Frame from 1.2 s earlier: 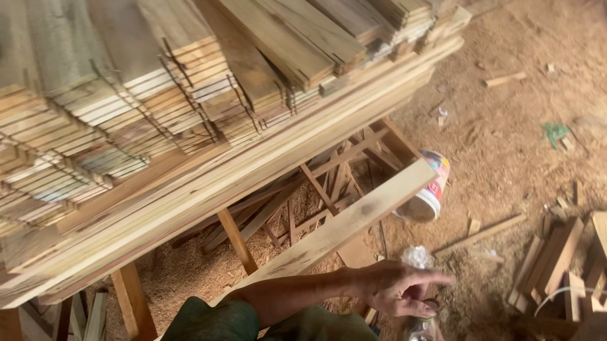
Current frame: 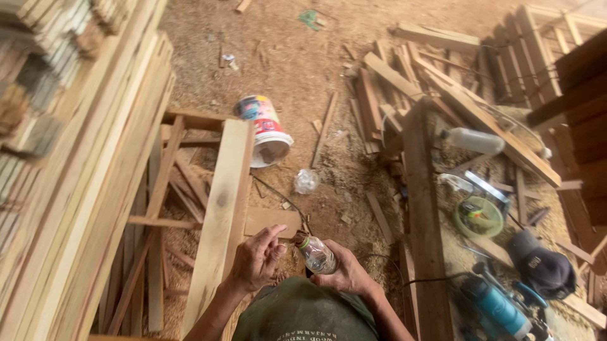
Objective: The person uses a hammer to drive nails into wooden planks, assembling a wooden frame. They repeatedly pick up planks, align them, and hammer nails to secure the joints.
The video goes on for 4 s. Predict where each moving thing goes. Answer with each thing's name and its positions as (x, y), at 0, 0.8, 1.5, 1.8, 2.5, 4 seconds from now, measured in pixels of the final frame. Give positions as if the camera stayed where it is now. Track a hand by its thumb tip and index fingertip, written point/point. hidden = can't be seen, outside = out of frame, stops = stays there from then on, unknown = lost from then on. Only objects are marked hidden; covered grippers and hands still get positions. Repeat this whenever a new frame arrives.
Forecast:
small clear bottle: (317, 255) (384, 179) (402, 103) (376, 73) outside outside
left hand: (283, 245)/(285, 230) (293, 225)/(290, 234) (315, 164)/(314, 173) (302, 146)/(302, 154) (238, 74)/(240, 83) (20, 20)/(32, 34)
right hand: (313, 282)/(313, 250) (377, 189)/(380, 173) (395, 111)/(397, 100) (370, 79)/(372, 71) outside outside

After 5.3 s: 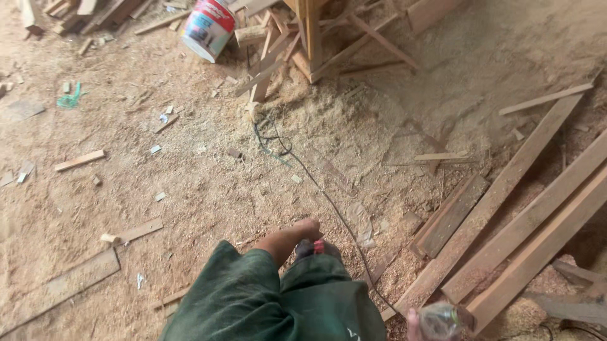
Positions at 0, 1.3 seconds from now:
small clear bottle: (443, 320) outside
left hand: (329, 237)/(320, 233) outside
right hand: (418, 305)/(436, 301) outside

